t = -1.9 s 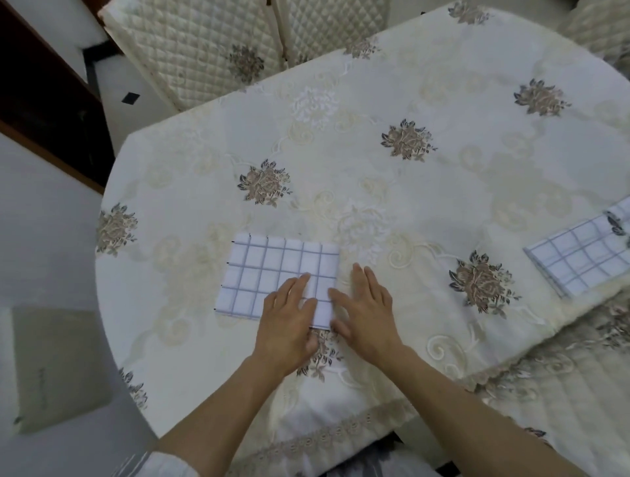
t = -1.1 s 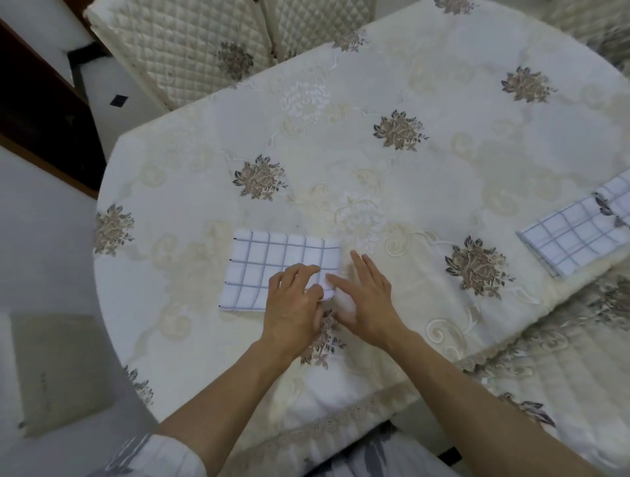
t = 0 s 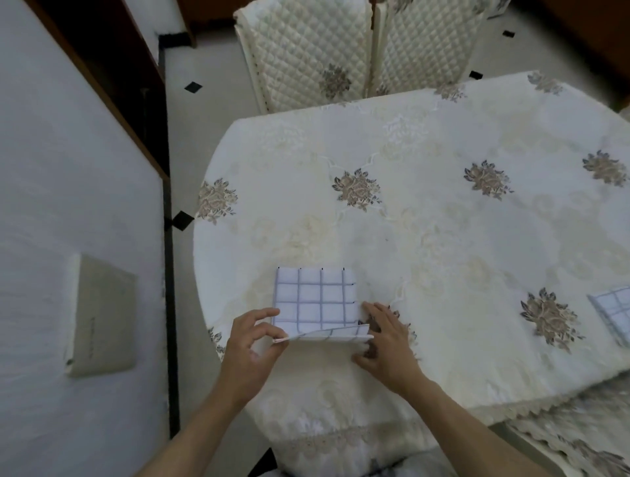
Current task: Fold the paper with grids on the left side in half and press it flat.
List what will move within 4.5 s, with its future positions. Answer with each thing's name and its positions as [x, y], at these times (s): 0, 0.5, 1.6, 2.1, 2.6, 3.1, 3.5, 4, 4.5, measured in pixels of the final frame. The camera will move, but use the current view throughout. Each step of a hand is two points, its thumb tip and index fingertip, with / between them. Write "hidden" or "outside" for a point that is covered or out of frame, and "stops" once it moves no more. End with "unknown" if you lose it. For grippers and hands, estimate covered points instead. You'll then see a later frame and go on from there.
left hand: [287, 342]/[287, 343] [292, 346]/[282, 320] [274, 314]/[269, 322] [273, 309]/[269, 319] [275, 316]/[282, 305] [297, 322]/[284, 306] [281, 327]/[281, 304] [269, 332]/[277, 309] [271, 323]/[278, 317]
right hand: [352, 357]/[352, 333] [355, 345]/[346, 330] [351, 314]/[356, 328] [353, 313]/[357, 326] [346, 315]/[344, 299] [317, 321]/[329, 302] [339, 323]/[345, 299] [357, 322]/[351, 296] [346, 313]/[349, 290]

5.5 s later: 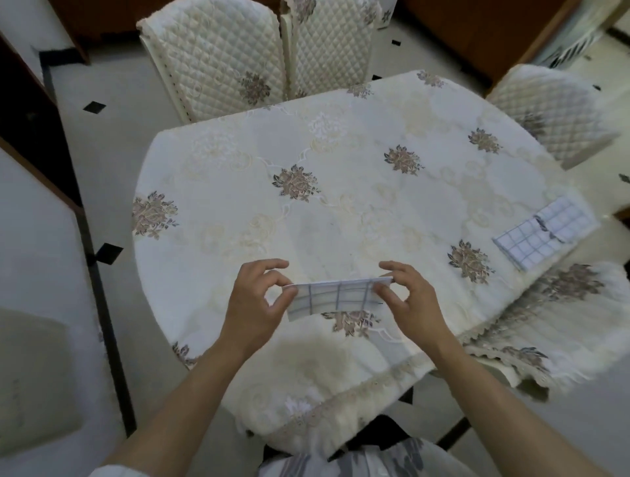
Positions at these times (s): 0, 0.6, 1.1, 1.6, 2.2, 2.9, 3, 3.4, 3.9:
white grid paper: [335, 297] [437, 314] [526, 301] [540, 289] [533, 287] [489, 272] [489, 271] [484, 266] [484, 264]
left hand: [291, 288]/[290, 292] [371, 308]/[377, 310] [459, 292]/[465, 300] [484, 283]/[489, 290] [482, 283]/[490, 292] [445, 268]/[448, 274] [444, 267]/[448, 272] [439, 261]/[440, 267] [452, 253]/[443, 248]
right hand: [377, 285]/[377, 287] [461, 284]/[465, 296] [542, 275]/[541, 286] [547, 261]/[550, 269] [523, 260]/[533, 266] [495, 254]/[499, 256] [494, 253]/[498, 256] [493, 247]/[494, 248] [524, 238]/[523, 235]

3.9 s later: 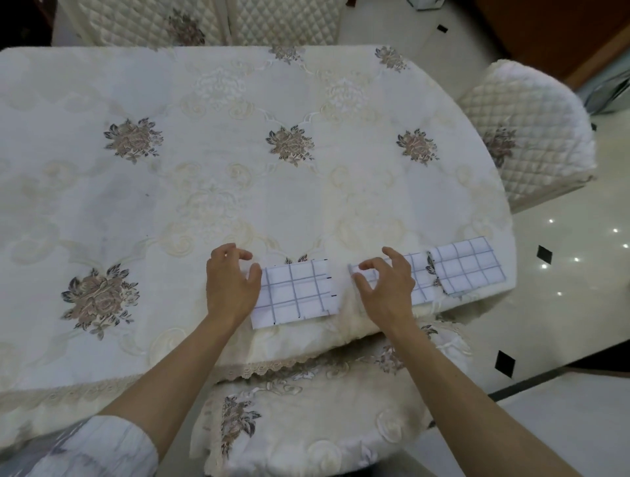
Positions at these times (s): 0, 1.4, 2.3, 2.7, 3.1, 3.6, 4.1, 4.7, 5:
white grid paper: [406, 280] [406, 280] [394, 283] [391, 282] [385, 275] [387, 270] [384, 272] [390, 269] [390, 269]
left hand: [253, 265]/[248, 256] [369, 275]/[360, 263] [354, 271]/[354, 264] [348, 266]/[345, 266] [340, 261]/[339, 259] [355, 264]/[348, 243] [364, 283]/[339, 252] [429, 256]/[402, 243] [445, 259]/[428, 249]
right hand: [357, 272]/[361, 268] [439, 261]/[435, 255] [409, 254]/[409, 255] [406, 253]/[407, 255] [404, 243]/[402, 246] [402, 258]/[396, 236] [402, 274]/[398, 241] [469, 249]/[467, 228] [480, 244]/[473, 230]

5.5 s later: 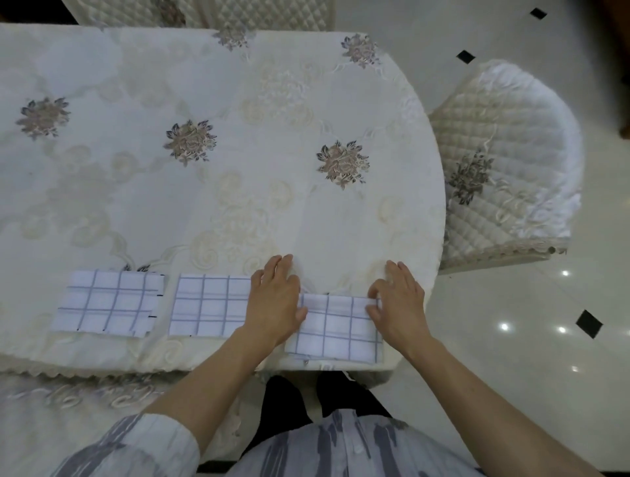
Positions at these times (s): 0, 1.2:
white grid paper: [334, 328] [326, 309]
left hand: [305, 305]/[294, 288] [294, 308]/[277, 283]
right hand: [369, 302]/[371, 295] [357, 304]/[363, 275]

